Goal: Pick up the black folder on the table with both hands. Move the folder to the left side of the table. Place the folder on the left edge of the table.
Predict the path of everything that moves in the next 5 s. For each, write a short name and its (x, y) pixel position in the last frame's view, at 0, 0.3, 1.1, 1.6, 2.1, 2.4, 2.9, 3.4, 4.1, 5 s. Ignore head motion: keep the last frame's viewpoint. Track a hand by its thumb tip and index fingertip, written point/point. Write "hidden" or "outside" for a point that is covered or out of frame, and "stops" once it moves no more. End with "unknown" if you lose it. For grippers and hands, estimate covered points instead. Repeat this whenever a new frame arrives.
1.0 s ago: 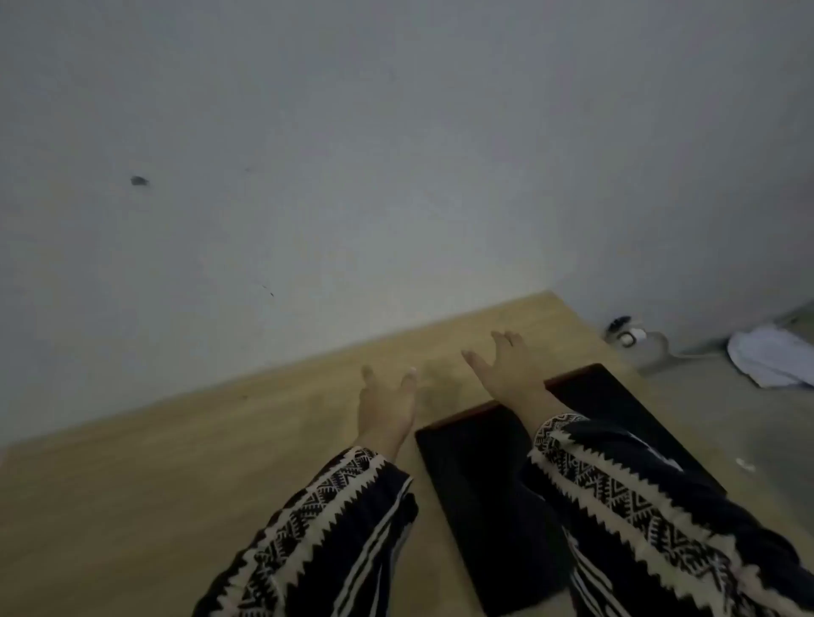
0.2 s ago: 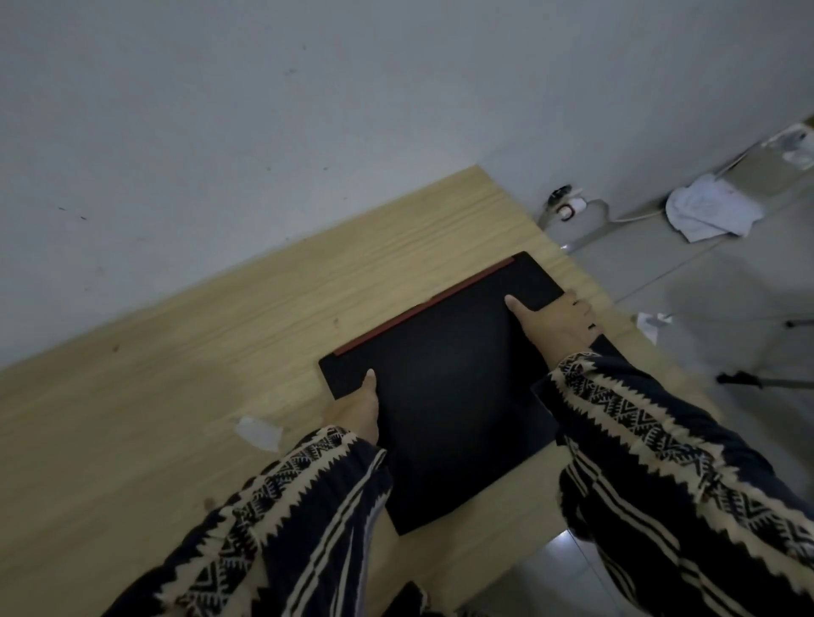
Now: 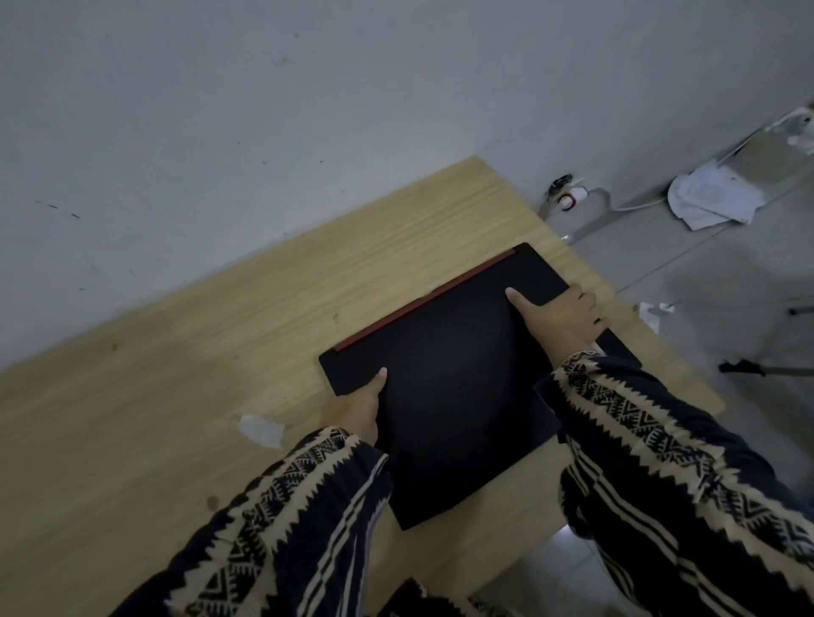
black laptop-like folder with red strip: (471, 373) (468, 371) (348, 392) (172, 467) outside outside outside outside outside outside
left hand: (389, 367)/(375, 398) (390, 367)/(378, 389) (268, 358)/(252, 385) (75, 450)/(97, 456) outside outside outside outside outside outside
right hand: (509, 289)/(577, 296) (511, 288)/(578, 294) (432, 302)/(469, 343) (285, 356)/(328, 346) (156, 410)/(198, 415) (93, 430)/(164, 429) (50, 421)/(104, 433) (8, 424)/(60, 442) (18, 404)/(71, 438) (27, 414)/(65, 423)

